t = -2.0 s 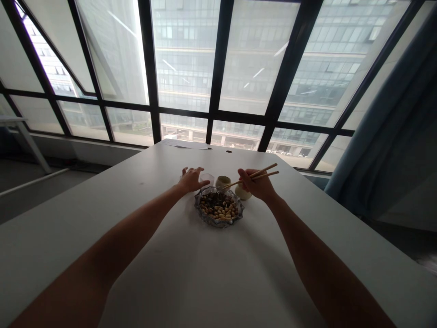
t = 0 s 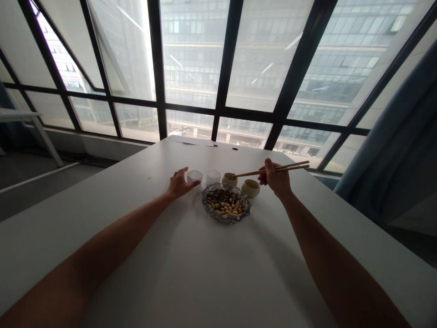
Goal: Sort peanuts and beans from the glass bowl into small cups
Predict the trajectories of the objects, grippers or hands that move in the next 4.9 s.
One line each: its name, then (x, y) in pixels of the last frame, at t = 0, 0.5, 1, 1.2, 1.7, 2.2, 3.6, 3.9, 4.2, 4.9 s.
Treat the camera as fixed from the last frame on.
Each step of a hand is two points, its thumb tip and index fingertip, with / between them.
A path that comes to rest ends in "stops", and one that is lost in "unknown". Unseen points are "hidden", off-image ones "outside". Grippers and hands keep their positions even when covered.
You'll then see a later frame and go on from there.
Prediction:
pair of wooden chopsticks: (271, 169) (280, 169) (287, 167) (283, 167) (281, 167) (257, 178) (265, 172) (266, 170) (265, 172) (264, 178)
pale green ceramic cup: (229, 179) (231, 180) (238, 174) (238, 176) (234, 180) stops
left hand: (199, 181)/(189, 168) (236, 183)/(230, 168) (236, 182)/(238, 162) (239, 184)/(238, 162) (239, 185)/(233, 167) (210, 173)/(207, 168) (196, 184)/(192, 170) (195, 184)/(192, 170) (197, 183)/(189, 171) (218, 179)/(210, 165)
right hand: (263, 155)/(260, 171) (271, 154)/(267, 169) (280, 151)/(274, 167) (274, 153)/(269, 168) (272, 151)/(268, 171) (246, 169)/(249, 186) (256, 157)/(254, 174) (257, 157)/(254, 174) (255, 157)/(254, 176) (250, 164)/(255, 182)

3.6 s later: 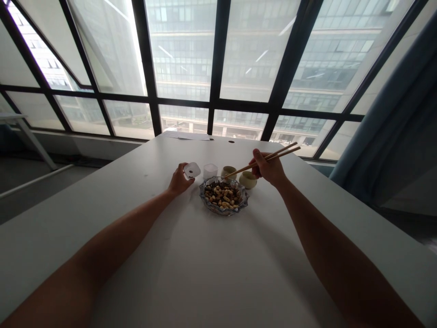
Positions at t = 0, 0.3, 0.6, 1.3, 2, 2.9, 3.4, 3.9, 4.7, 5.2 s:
pair of wooden chopsticks: (262, 162) (262, 160) (261, 163) (261, 169) (273, 159) (256, 166) (256, 165) (249, 171) (262, 202) (258, 201)
left hand: (193, 178)/(189, 165) (192, 179)/(189, 165) (194, 177)/(185, 166) (215, 172)/(207, 159) (213, 172)/(213, 154) (215, 173)/(209, 163) (206, 172)/(200, 161) (194, 177)/(185, 166) stops
right hand: (252, 147)/(250, 165) (252, 148)/(251, 165) (251, 148)/(251, 167) (246, 156)/(252, 173) (268, 141)/(263, 158) (244, 154)/(245, 170) (245, 153)/(246, 169) (237, 161)/(240, 175) (250, 191)/(247, 200) (247, 192)/(244, 199)

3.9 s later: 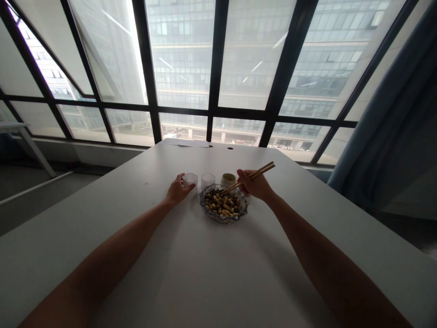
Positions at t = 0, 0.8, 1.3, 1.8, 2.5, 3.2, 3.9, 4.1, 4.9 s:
pair of wooden chopsticks: (248, 179) (261, 209) (257, 208) (255, 208) (263, 207) (260, 208) (263, 206) (263, 207) (267, 204)
pale green ceramic cup: (228, 180) (228, 180) (228, 180) (228, 180) (228, 180) (228, 180) (228, 180) (228, 180) (233, 171)
left hand: (194, 184)/(185, 173) (194, 186)/(185, 175) (195, 186)/(186, 175) (196, 186)/(188, 175) (191, 188)/(188, 173) (191, 188)/(189, 174) (194, 182)/(183, 170) (212, 176)/(205, 161) (231, 179)/(235, 163)
right hand: (235, 169)/(239, 183) (249, 198)/(247, 208) (247, 199)/(243, 206) (247, 198)/(245, 207) (258, 196)/(251, 203) (253, 198)/(249, 206) (256, 195)/(251, 203) (256, 195)/(251, 202) (262, 193)/(255, 199)

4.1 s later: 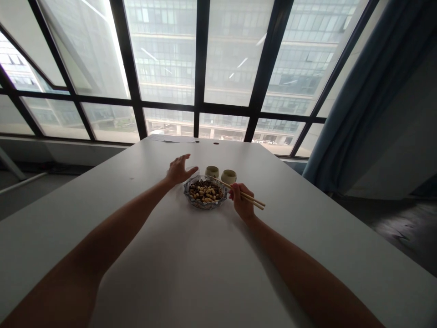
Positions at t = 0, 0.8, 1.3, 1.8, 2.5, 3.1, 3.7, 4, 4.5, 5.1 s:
pair of wooden chopsticks: (240, 193) (244, 191) (239, 178) (247, 175) (238, 179) (243, 175) (244, 176) (246, 175) stops
translucent plastic cup: (175, 175) (175, 175) (175, 175) (175, 175) (175, 175) (174, 175) (174, 174) (172, 174) (170, 174) (165, 173)
pale green ceramic cup: (212, 172) (215, 164) (219, 167) (214, 170) (211, 172) stops
left hand: (196, 169)/(190, 156) (215, 172)/(218, 157) (218, 175)/(221, 160) (221, 176)/(212, 169) (186, 174)/(180, 165) (180, 180)/(173, 168) (178, 181)/(172, 169) (175, 181)/(172, 168) (178, 178)/(169, 165) (194, 174)/(193, 160)
right hand: (234, 184)/(231, 190) (239, 181)/(234, 187) (231, 171)/(229, 176) (237, 163)/(235, 181) (226, 167)/(231, 185) (233, 165)/(233, 180) (236, 164)/(235, 179) (239, 160)/(237, 176) stops

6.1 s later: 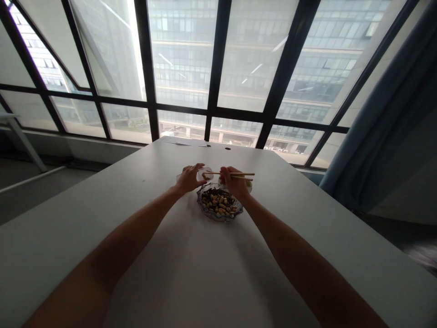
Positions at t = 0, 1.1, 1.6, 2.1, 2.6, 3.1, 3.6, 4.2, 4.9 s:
pair of wooden chopsticks: (229, 174) (241, 194) (248, 190) (252, 193) (253, 193) (246, 199) (251, 193) (252, 192) (257, 188)
translucent plastic cup: (179, 179) (179, 179) (186, 180) (187, 180) (188, 180) (188, 180) (184, 179) stops
left hand: (206, 182)/(205, 166) (193, 186)/(182, 169) (192, 186)/(183, 170) (190, 188)/(187, 172) (192, 187)/(187, 172) (193, 186)/(186, 172) (189, 184)/(181, 169) (206, 180)/(203, 166) (212, 176)/(207, 163)
right hand: (223, 165)/(223, 175) (230, 186)/(231, 197) (244, 178)/(239, 189) (253, 180)/(244, 190) (254, 180)/(245, 190) (239, 190)/(235, 199) (251, 181)/(242, 191) (252, 180)/(243, 190) (258, 175)/(248, 188)

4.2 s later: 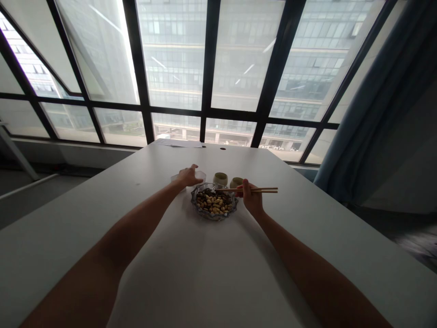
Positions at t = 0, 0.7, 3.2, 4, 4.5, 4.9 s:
pair of wooden chopsticks: (246, 190) (251, 186) (244, 187) (255, 181) (253, 172) (253, 186)
left hand: (202, 181)/(198, 167) (207, 176)/(202, 164) (223, 177)/(216, 169) (187, 186)/(178, 172) (186, 187)/(175, 173) (187, 187)/(179, 179)
right hand: (245, 178)/(237, 189) (250, 173)/(242, 186) (234, 181)/(234, 192) (250, 171)/(244, 179) (249, 161)/(241, 172) (246, 176)/(240, 192)

